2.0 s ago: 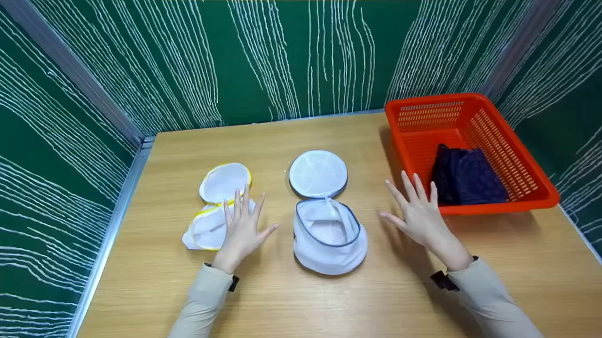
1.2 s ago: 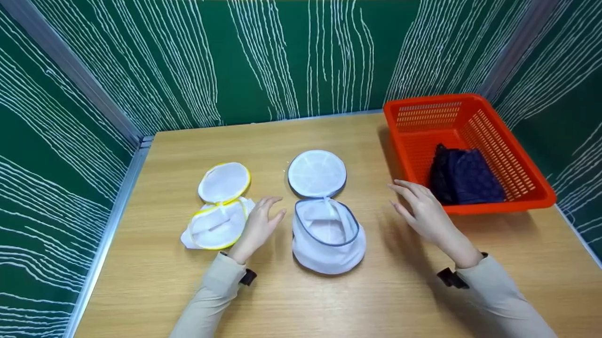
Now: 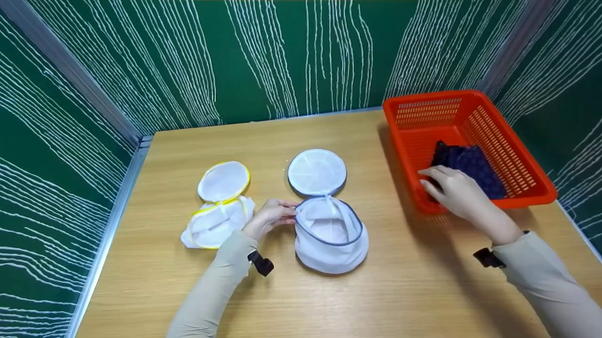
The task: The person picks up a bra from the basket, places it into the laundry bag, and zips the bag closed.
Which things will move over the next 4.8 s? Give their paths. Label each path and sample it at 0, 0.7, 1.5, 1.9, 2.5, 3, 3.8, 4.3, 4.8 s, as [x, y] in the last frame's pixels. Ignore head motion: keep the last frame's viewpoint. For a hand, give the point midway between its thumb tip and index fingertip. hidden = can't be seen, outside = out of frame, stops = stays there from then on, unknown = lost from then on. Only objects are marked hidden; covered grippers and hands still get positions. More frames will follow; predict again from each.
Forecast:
navy blue lace bra: [475, 169] [475, 169] [473, 176] [472, 176] [470, 173] [471, 169] [472, 163] [479, 147] [475, 132]
right hand: [431, 176] [457, 161] [471, 163] [469, 172] [472, 178] unknown

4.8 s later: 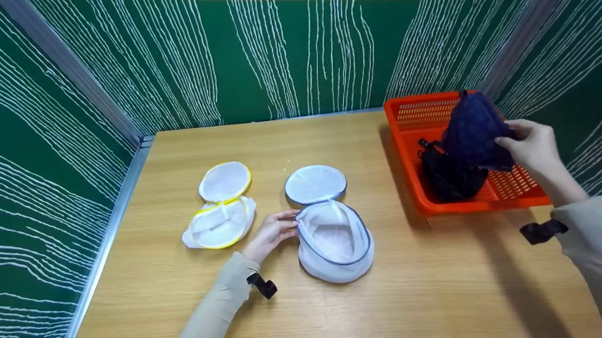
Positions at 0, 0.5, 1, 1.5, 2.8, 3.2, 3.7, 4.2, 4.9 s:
white mesh laundry bag with blue trim: [334, 237] [334, 237] [334, 236] [334, 236] [333, 242] [334, 246] [334, 250] stops
navy blue lace bra: [477, 133] [463, 126] [444, 129] [419, 141] [354, 194] [348, 201] [343, 209] [337, 213] [337, 224]
right hand: [508, 128] [497, 126] [479, 133] [459, 148] [393, 196] [385, 203] [378, 211] [373, 220] [372, 227]

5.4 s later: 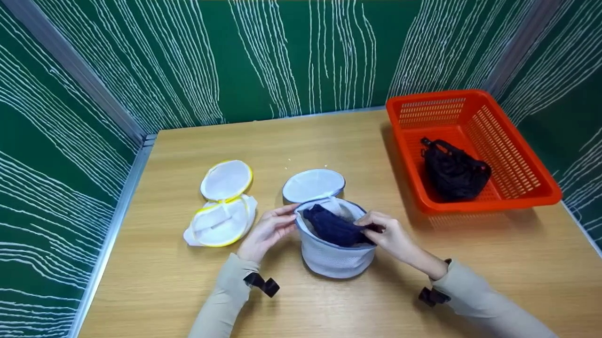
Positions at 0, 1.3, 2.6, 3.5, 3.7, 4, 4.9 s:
white mesh laundry bag with blue trim: [334, 249] [333, 247] [333, 240] [333, 238] stops
right hand: [372, 227] [365, 240] [375, 216] [382, 222] [382, 220] [382, 216] [382, 206]

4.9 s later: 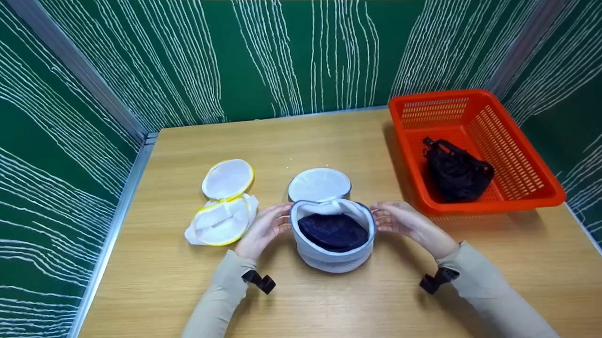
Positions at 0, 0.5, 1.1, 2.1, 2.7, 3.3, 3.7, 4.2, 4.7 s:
white mesh laundry bag with blue trim: [332, 236] [332, 235] [332, 233] [330, 225] [331, 219] [332, 228] stops
left hand: [302, 204] [302, 202] [305, 199] [304, 186] [304, 182] [304, 194] [307, 203] [307, 209] [307, 201]
right hand: [384, 206] [372, 191] [362, 188] [363, 177] [368, 173] [373, 183] [375, 192] stops

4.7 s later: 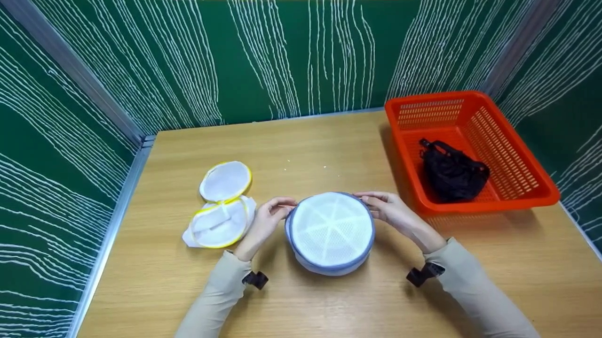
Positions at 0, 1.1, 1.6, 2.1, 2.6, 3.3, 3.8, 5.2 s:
white mesh laundry bag with blue trim: [330, 234] [335, 244] [335, 246] [334, 249] [334, 254] [333, 256] [332, 256] [324, 248]
left hand: [305, 202] [328, 213] [329, 213] [330, 215] [333, 218] [333, 220] [332, 220] [309, 219]
right hand: [370, 195] [369, 210] [369, 211] [361, 200] [343, 201] [349, 206] [352, 208] [369, 209]

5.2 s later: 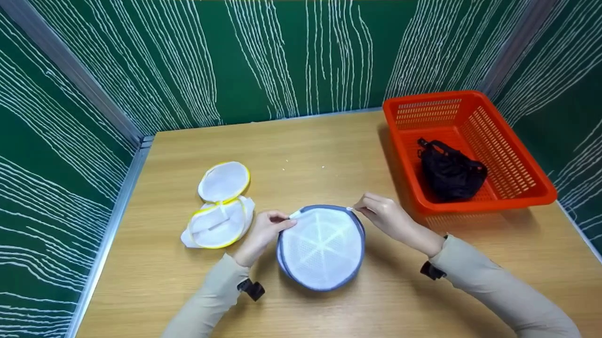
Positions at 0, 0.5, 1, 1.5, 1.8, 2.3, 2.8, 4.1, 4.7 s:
white mesh laundry bag with blue trim: [322, 248] [323, 252] [324, 252] [323, 252] [323, 252] [324, 254] [326, 249] [332, 239] [328, 236]
left hand: [307, 219] [307, 227] [322, 208] [348, 209] [353, 213] [349, 213] [333, 205] [313, 206] [324, 188]
right hand: [367, 209] [368, 215] [368, 215] [368, 215] [369, 215] [369, 216] [373, 213] [381, 208] [380, 208]

